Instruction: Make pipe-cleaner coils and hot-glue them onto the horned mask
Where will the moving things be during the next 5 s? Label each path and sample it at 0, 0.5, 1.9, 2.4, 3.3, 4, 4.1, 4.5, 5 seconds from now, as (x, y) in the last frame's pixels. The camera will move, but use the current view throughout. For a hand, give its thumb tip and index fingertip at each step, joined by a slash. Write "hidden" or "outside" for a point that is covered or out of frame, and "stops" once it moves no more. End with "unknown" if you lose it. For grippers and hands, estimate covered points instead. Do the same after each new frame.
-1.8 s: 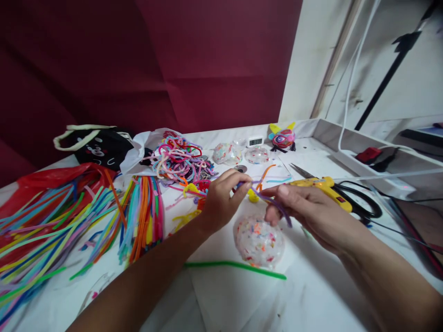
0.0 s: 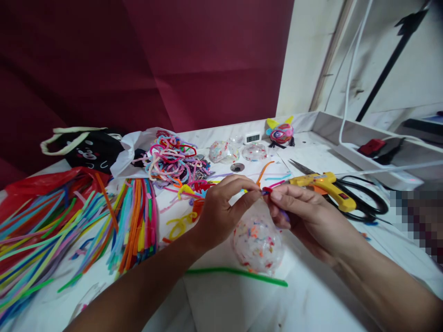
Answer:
purple pipe cleaner: (277, 207) (278, 213) (261, 199) (270, 210) (250, 218) (247, 220) (247, 222) (243, 224) (241, 203)
small red and blue scrap: (267, 191) (264, 192) (259, 195) (222, 161) hidden (250, 181) stops
left hand: (259, 194)/(261, 195) (260, 191)/(255, 209) (259, 195)/(258, 203) (226, 166)/(226, 170) (241, 174)/(238, 172) (238, 225)/(242, 226) (237, 224)/(238, 230) (231, 222)/(231, 223) (211, 199)/(211, 202)
right hand: (270, 194)/(272, 205) (268, 197)/(269, 203) (268, 198)/(269, 203) (265, 197)/(272, 205) (258, 221)/(254, 231) (255, 220)/(251, 226) (255, 222)/(253, 232) (254, 225)/(256, 241) (270, 208)/(286, 226)

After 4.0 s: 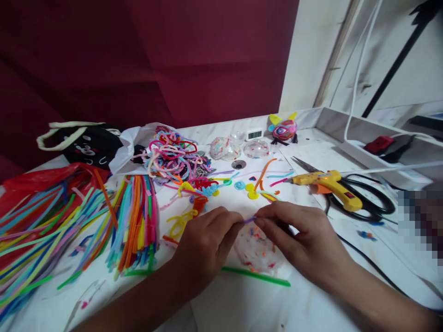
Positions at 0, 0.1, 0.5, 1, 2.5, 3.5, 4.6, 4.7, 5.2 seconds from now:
purple pipe cleaner: (251, 219) (251, 221) (246, 223) (243, 201) (248, 256) (223, 274) stops
left hand: (241, 224)/(245, 226) (240, 224)/(241, 230) (234, 222)/(234, 222) (213, 197)/(213, 200) (257, 210)/(250, 190) (255, 208)/(252, 214) (249, 209)/(246, 221) stops
right hand: (259, 220)/(254, 225) (259, 222)/(257, 231) (258, 225)/(259, 241) (275, 207)/(290, 226) (285, 205)/(269, 198) (268, 212)/(265, 212) (271, 213)/(262, 205) (273, 212)/(264, 204) (273, 194)/(272, 199)

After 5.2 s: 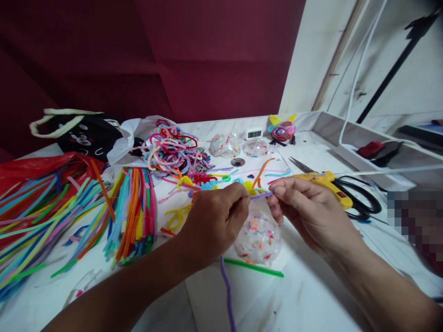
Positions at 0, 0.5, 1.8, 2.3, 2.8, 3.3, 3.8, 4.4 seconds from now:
purple pipe cleaner: (223, 262) (218, 260) (253, 203) (257, 207) (241, 192) (231, 187) (231, 191) (233, 194)
left hand: (248, 200)/(245, 213) (245, 200)/(243, 213) (249, 200)/(251, 208) (249, 198)/(254, 205) (238, 187)/(241, 191) (231, 182)/(232, 188) (231, 183)/(231, 191) (232, 186)/(233, 193)
right hand: (273, 187)/(271, 192) (269, 195)/(268, 200) (296, 147)/(296, 147) (286, 153)/(287, 151) (288, 147)/(289, 147) (296, 126)/(296, 129) (291, 122)/(292, 124) (286, 127)/(288, 129)

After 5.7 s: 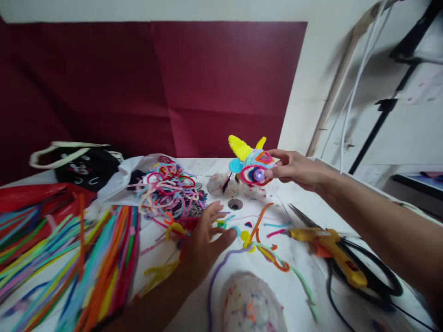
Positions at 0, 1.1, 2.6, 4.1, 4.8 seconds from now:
colorful mask with yellow horns: (253, 167) (225, 220) (239, 229) (236, 224) (239, 228)
left hand: (232, 226)/(220, 205) (209, 212)/(226, 206) (216, 214)/(239, 208) (215, 213)/(233, 204) (218, 216)/(230, 222)
right hand: (263, 174)/(257, 161) (303, 273)/(293, 260) (426, 306)/(415, 295) outside (358, 268)/(364, 264)

